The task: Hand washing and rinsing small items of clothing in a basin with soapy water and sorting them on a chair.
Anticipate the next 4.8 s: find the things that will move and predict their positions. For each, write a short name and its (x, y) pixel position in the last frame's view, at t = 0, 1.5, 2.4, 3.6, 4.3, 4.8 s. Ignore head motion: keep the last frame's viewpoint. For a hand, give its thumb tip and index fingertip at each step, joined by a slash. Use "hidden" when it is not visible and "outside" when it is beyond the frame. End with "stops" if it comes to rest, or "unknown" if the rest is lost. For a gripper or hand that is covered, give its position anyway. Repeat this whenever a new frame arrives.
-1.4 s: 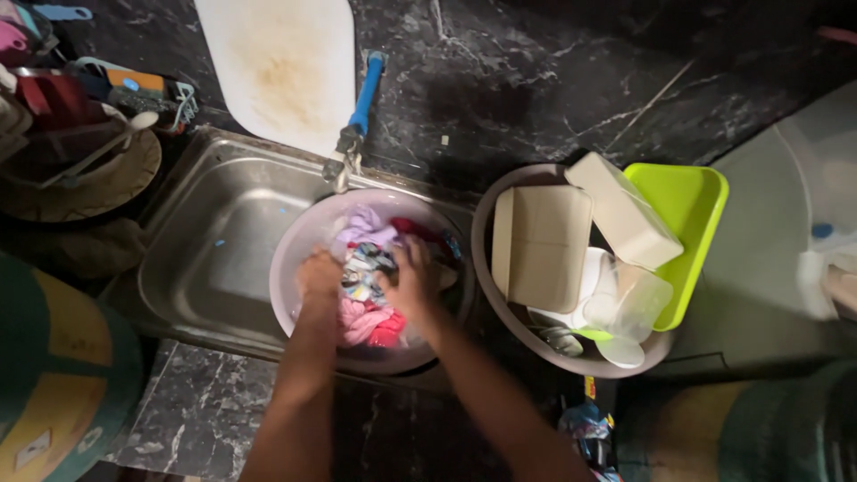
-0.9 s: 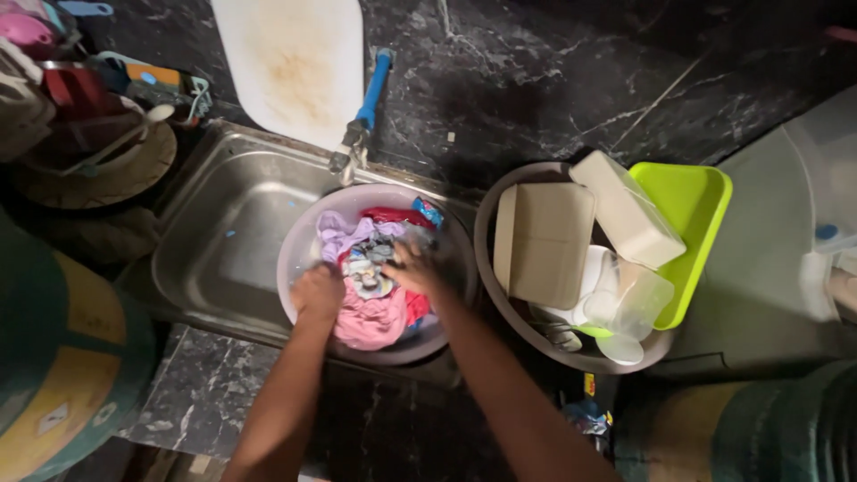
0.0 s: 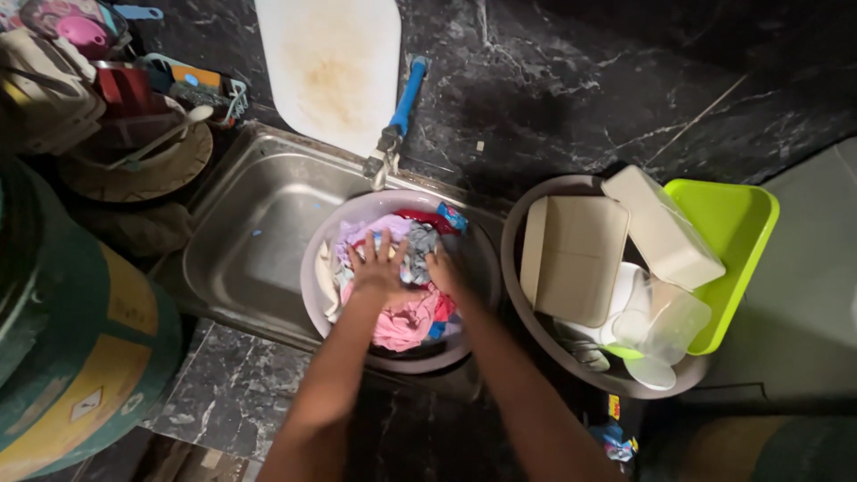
left hand: (426, 296)/(405, 239) (388, 242)/(375, 250) (385, 289)/(356, 263) (389, 284)/(379, 285) (431, 312)/(412, 277) (439, 299)/(410, 273)
right hand: (430, 253)/(435, 249) (450, 260)/(461, 266) (393, 272)/(414, 238) (365, 259)/(364, 232) (393, 246)/(383, 224) (433, 241)/(428, 237)

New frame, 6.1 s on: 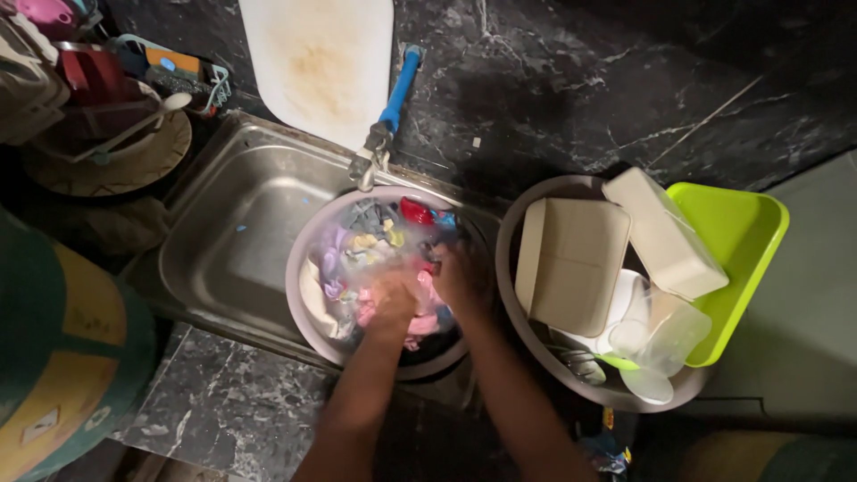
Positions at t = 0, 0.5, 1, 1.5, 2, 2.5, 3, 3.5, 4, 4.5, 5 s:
left hand: (410, 282)/(405, 268) (405, 289)/(398, 273) (412, 297)/(397, 267) (391, 293)/(374, 251) (413, 336)/(393, 277) (392, 318)/(384, 308) (392, 304)/(383, 295) (406, 349)/(354, 264) (405, 350)/(371, 288) (415, 354)/(369, 281) (434, 336)/(394, 274)
right hand: (438, 260)/(439, 253) (429, 253)/(432, 239) (441, 238)/(442, 232) (421, 250)/(416, 236) (385, 269)/(401, 263) (392, 277)/(393, 255) (338, 273)/(339, 243) (360, 269)/(360, 249) (382, 242)/(403, 205) (386, 257)/(396, 228) (398, 252)/(388, 227)

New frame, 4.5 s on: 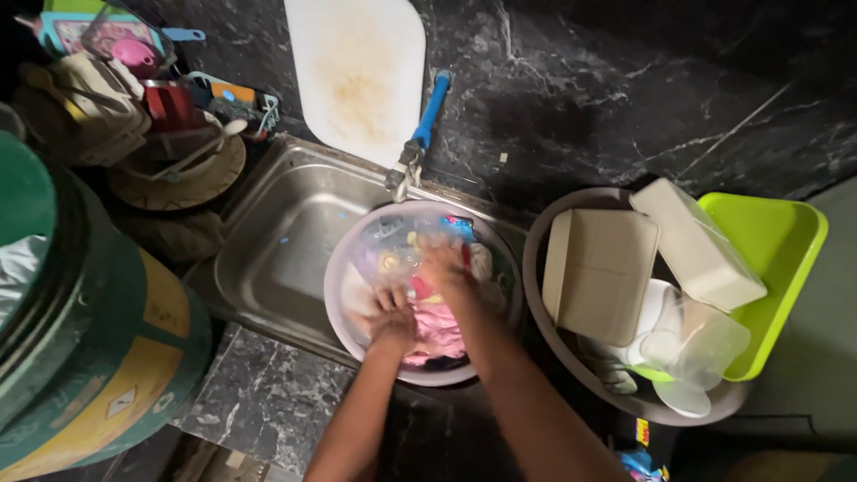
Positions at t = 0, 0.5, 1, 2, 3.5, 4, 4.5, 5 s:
pile of wet colorful clothes: (422, 291) (416, 284) (415, 282) (416, 279) (418, 283) (415, 277) (414, 267) (418, 259)
left hand: (439, 354)/(396, 284) (456, 336)/(419, 277) (446, 324)/(414, 285) (467, 335)/(445, 291) (447, 317)/(405, 255) (445, 313)/(416, 266) (440, 312)/(416, 261) (397, 275)/(396, 271)
right hand: (412, 263)/(422, 236) (423, 258)/(413, 234) (435, 272)/(462, 244) (375, 260)/(380, 216) (418, 275)/(435, 238) (435, 275)/(428, 251) (453, 313)/(450, 251) (461, 272)/(448, 259)

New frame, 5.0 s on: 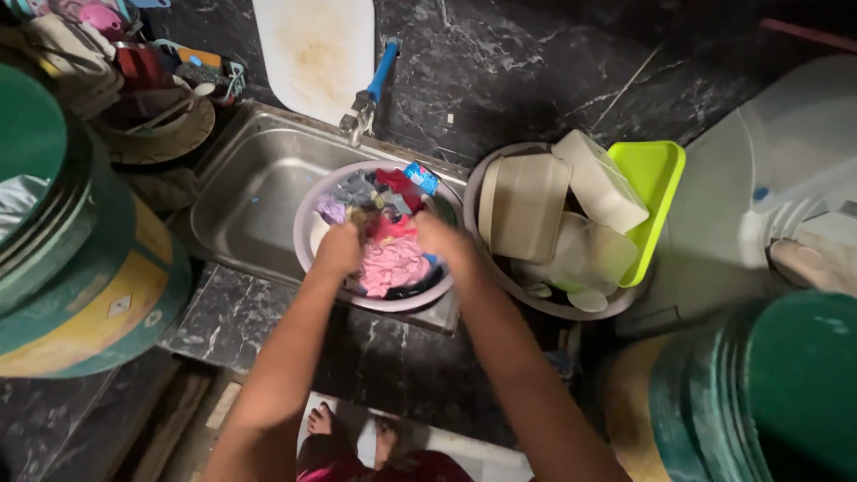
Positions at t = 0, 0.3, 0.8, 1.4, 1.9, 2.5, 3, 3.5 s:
pile of wet colorful clothes: (382, 234) (375, 231) (369, 227) (367, 224) (372, 217) (374, 236) (374, 236) hidden
small dark wet garment: (375, 218) (376, 221) (369, 219) (365, 220) (377, 235) (450, 300) outside outside
left hand: (357, 241)/(356, 238) (358, 229)/(364, 219) (353, 230)/(352, 220) (361, 231)/(357, 224) (374, 238)/(375, 220) (454, 300)/(473, 280) outside outside
right hand: (418, 240)/(406, 229) (404, 222)/(396, 214) (399, 220)/(387, 210) (390, 235)/(383, 225) (396, 250)/(387, 239) (450, 315)/(445, 298) outside outside

